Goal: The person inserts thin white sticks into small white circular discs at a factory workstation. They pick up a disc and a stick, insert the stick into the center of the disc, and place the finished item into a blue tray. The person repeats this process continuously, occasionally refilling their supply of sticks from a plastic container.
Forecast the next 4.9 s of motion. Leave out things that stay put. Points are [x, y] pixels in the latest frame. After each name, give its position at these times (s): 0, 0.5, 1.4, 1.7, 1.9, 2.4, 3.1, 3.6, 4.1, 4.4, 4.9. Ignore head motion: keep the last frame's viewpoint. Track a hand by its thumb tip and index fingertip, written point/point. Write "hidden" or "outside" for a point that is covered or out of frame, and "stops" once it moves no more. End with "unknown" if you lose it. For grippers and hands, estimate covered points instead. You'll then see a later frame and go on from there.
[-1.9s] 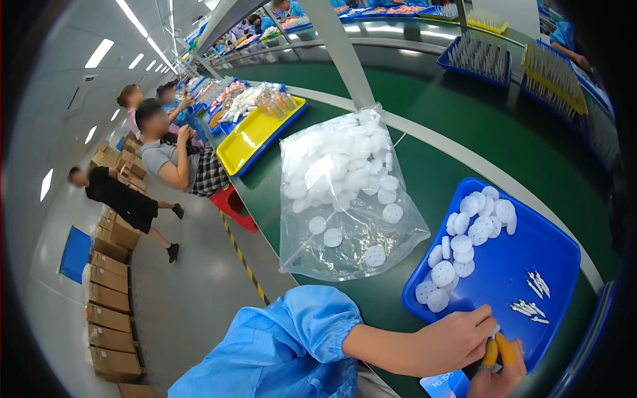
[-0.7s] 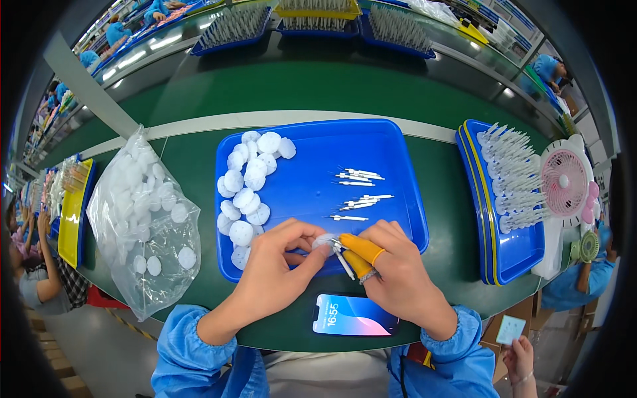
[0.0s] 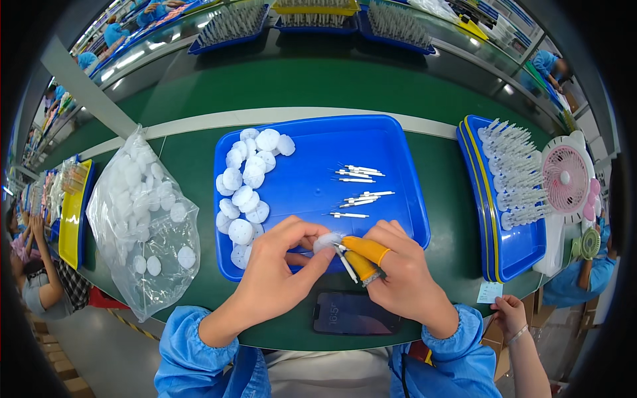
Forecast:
white plastic disc: [326, 241] [323, 241] [323, 238] [307, 227] [313, 230] [318, 235] [324, 242] [315, 230] [320, 237] [319, 237] [322, 242]
thin white stick: [348, 267] [344, 263] [327, 255] [321, 253] [332, 255] [337, 259] [331, 259] [326, 259] [325, 270] hidden hidden
thin white stick: [341, 248] [342, 247] [330, 242] [325, 248] [339, 250] [341, 253] [337, 253] [334, 253] hidden hidden hidden
thin white stick: [349, 215] [349, 215] [349, 215] [342, 220] [343, 228] [336, 239] [330, 244] [335, 249] hidden hidden hidden
thin white stick: hidden hidden hidden hidden hidden hidden hidden [355, 213] [331, 245] [336, 241] [330, 247]
left hand: [328, 249]/[330, 237] [323, 249]/[325, 235] [318, 251]/[316, 237] [306, 237]/[305, 225] [313, 239]/[312, 228] [319, 245]/[315, 233] [322, 255]/[320, 239] [316, 238]/[314, 225] [315, 247]/[315, 235] [318, 248]/[313, 237] [322, 255]/[317, 243]
right hand: [367, 275]/[353, 250] [372, 274]/[355, 250] [353, 265]/[344, 250] [365, 232]/[358, 217] [370, 251]/[357, 231] [366, 260]/[346, 239] [349, 268]/[343, 255] [374, 226]/[364, 211] [365, 277]/[347, 256] [365, 272]/[355, 253] [355, 278]/[350, 265]

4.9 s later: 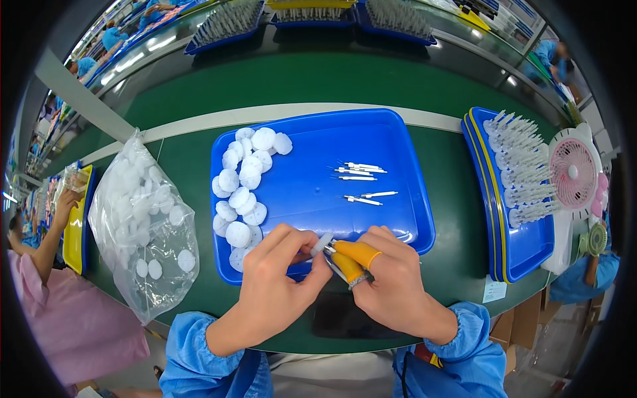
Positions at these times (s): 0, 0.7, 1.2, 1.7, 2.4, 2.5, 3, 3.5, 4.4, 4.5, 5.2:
white plastic disc: [321, 244] [320, 241] [326, 242] [328, 248] [333, 254] [335, 257] [336, 256] [333, 248] [316, 270] [365, 269] [541, 224]
left hand: [322, 256]/[316, 244] [327, 261]/[315, 219] [330, 264]/[317, 220] [332, 267]/[322, 223] [335, 273]/[331, 227] [335, 275]/[333, 229] [335, 274]/[331, 226] [331, 274]/[326, 224] [331, 291]/[319, 237] [336, 291]/[320, 234] [321, 276]/[320, 250]
right hand: [357, 280]/[351, 266] [368, 278]/[344, 245] [365, 285]/[342, 257] [370, 277]/[346, 247] [370, 280]/[346, 252] [370, 278]/[346, 250] [375, 275]/[345, 245] [371, 289]/[343, 261] [358, 288]/[355, 263] [399, 278]/[402, 258] [554, 228]/[557, 216]

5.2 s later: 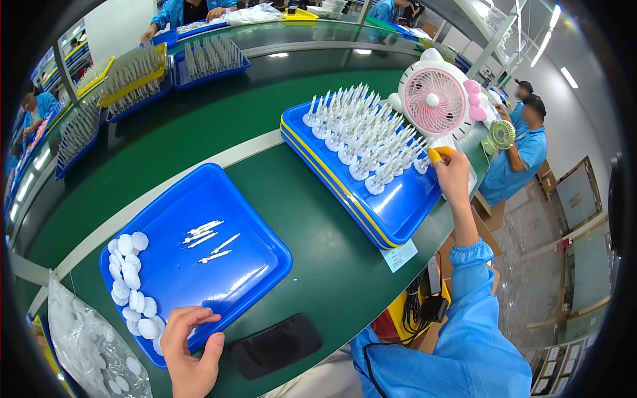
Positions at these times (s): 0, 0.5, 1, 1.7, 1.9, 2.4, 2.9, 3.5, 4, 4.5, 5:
white plastic disc: hidden hidden hidden hidden [138, 304] [177, 293] [196, 301] [202, 307] [190, 298] [191, 302] [194, 304]
thin white stick: hidden hidden hidden [227, 260] [222, 261] [211, 282] [214, 303] [215, 308] [213, 307] [216, 315] [220, 310]
thin white stick: hidden hidden hidden hidden hidden [210, 267] [210, 267] [210, 267] [210, 268] [204, 307] [204, 303]
light blue paper slip: [399, 256] [402, 253] [285, 287] [271, 304] stops
left hand: [218, 334]/[205, 314] [222, 338]/[213, 321] [229, 333]/[223, 318] [155, 319]/[137, 305] [162, 316]/[144, 295] [172, 299]/[171, 291] [199, 308]/[193, 298] [210, 316]/[198, 307] [193, 308]/[186, 298] [197, 309]/[189, 297] [199, 309]/[189, 305]
right hand: [439, 160]/[436, 148] [395, 284]/[400, 268] [320, 318]/[311, 308] [257, 259]/[237, 249] [254, 262]/[232, 253] [237, 292]/[209, 276] [252, 317]/[227, 303] [249, 324]/[226, 310] [235, 269]/[219, 263] [250, 313]/[220, 302] [248, 310]/[219, 298]

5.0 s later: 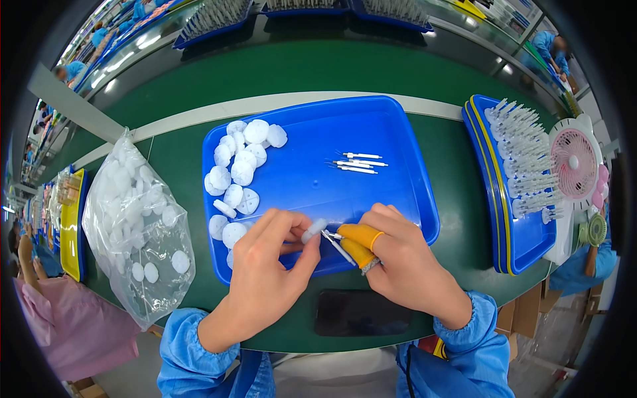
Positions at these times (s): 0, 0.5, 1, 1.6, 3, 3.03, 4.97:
white plastic disc: [314, 230] [318, 236] [308, 221] [309, 226] [300, 216] [298, 216] [323, 229]
thin white stick: [340, 250] [336, 244] [331, 238] [326, 256] [317, 244] [315, 245] hidden
thin white stick: [334, 236] [328, 241] [332, 237] [331, 250] [321, 239] [320, 238] hidden
left hand: [315, 238]/[307, 228] [315, 247]/[313, 235] [308, 235]/[305, 221] [308, 233]/[305, 226] [299, 232]/[300, 219] [294, 227]/[296, 214] [324, 249]/[316, 211]
right hand: [366, 263]/[346, 237] [354, 272]/[341, 250] [367, 209]/[356, 191] [387, 214]/[370, 198] [370, 236]/[358, 221] [380, 227]/[367, 211] [363, 265]/[344, 232]

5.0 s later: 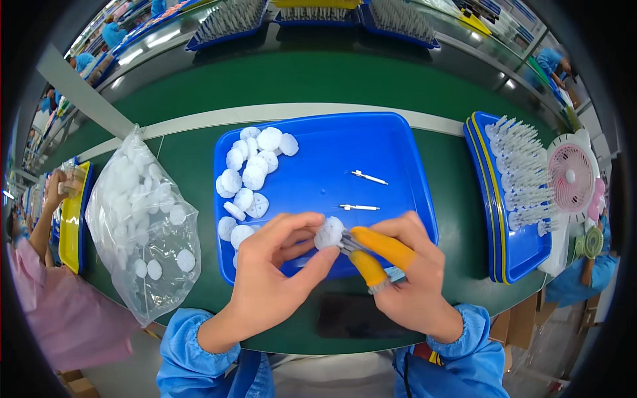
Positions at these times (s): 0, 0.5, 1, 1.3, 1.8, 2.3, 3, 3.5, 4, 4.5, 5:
white plastic disc: [329, 234] [326, 238] [327, 239] [333, 242] [331, 243] [340, 252] [339, 251] [335, 248] [486, 257] [543, 241] [551, 244]
left hand: [329, 253]/[324, 217] [327, 260]/[324, 215] [335, 261]/[326, 216] [328, 266]/[327, 221] [331, 268]/[328, 219] [337, 275]/[338, 228] [336, 274]/[336, 223] [334, 274]/[333, 222] [346, 294]/[334, 238] [330, 278]/[329, 246] [267, 216]/[263, 196]
right hand: [366, 269]/[350, 237] [372, 278]/[347, 245] [375, 274]/[347, 253] [377, 280]/[352, 245] [380, 276]/[358, 248] [376, 278]/[351, 250] [379, 288]/[357, 262] [374, 289]/[348, 266] [466, 267]/[474, 247] [551, 244]/[554, 234] [382, 227]/[385, 205]

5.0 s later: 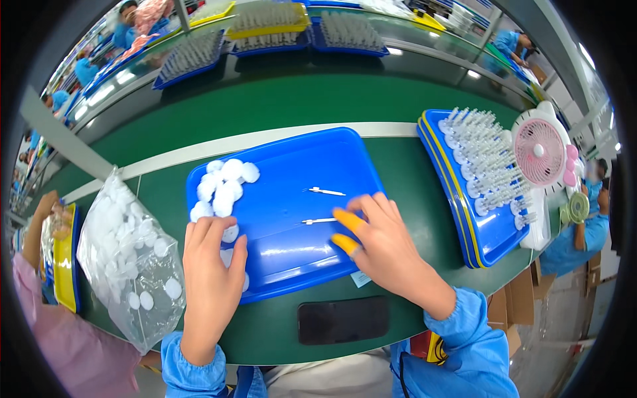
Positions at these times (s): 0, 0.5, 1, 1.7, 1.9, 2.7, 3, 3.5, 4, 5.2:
clear plastic container of sticks: hidden hidden hidden hidden hidden [262, 320] [262, 319] [254, 324] [199, 301] [291, 318]
clear plastic lid with label: hidden hidden hidden hidden hidden [247, 327] [221, 330] [460, 236] [535, 359] hidden
left hand: [236, 241]/[230, 223] [87, 239]/[73, 223] unknown
right hand: [345, 236]/[344, 215] [337, 235]/[330, 219] [331, 232]/[330, 218] [319, 281]/[320, 256] [329, 268]/[330, 240] [260, 370]/[236, 358] [251, 359]/[237, 332] [514, 271]/[516, 231] [548, 355]/[552, 350] [304, 364]/[291, 320]

